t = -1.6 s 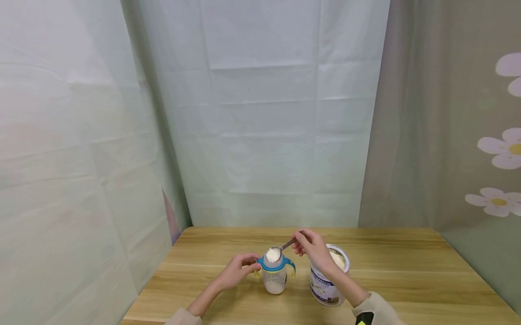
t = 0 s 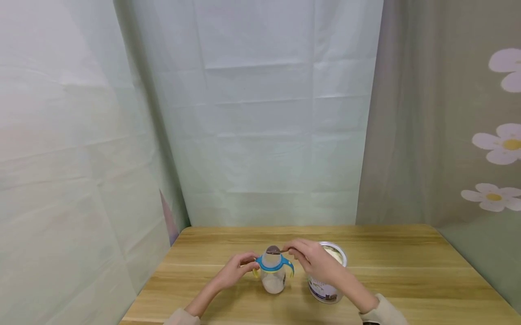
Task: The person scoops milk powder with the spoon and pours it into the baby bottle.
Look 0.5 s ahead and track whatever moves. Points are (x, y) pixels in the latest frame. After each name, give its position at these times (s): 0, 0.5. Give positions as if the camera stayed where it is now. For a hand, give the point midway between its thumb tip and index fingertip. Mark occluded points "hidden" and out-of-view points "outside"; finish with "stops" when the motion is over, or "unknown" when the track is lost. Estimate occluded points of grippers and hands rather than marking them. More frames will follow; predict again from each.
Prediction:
right hand: (277, 253) (286, 242)

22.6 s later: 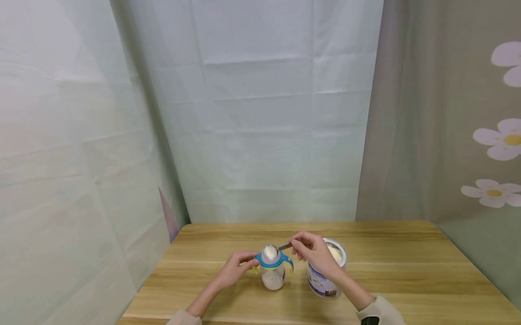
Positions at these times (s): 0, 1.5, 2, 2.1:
right hand: (282, 243) (272, 258) (274, 252) (277, 250)

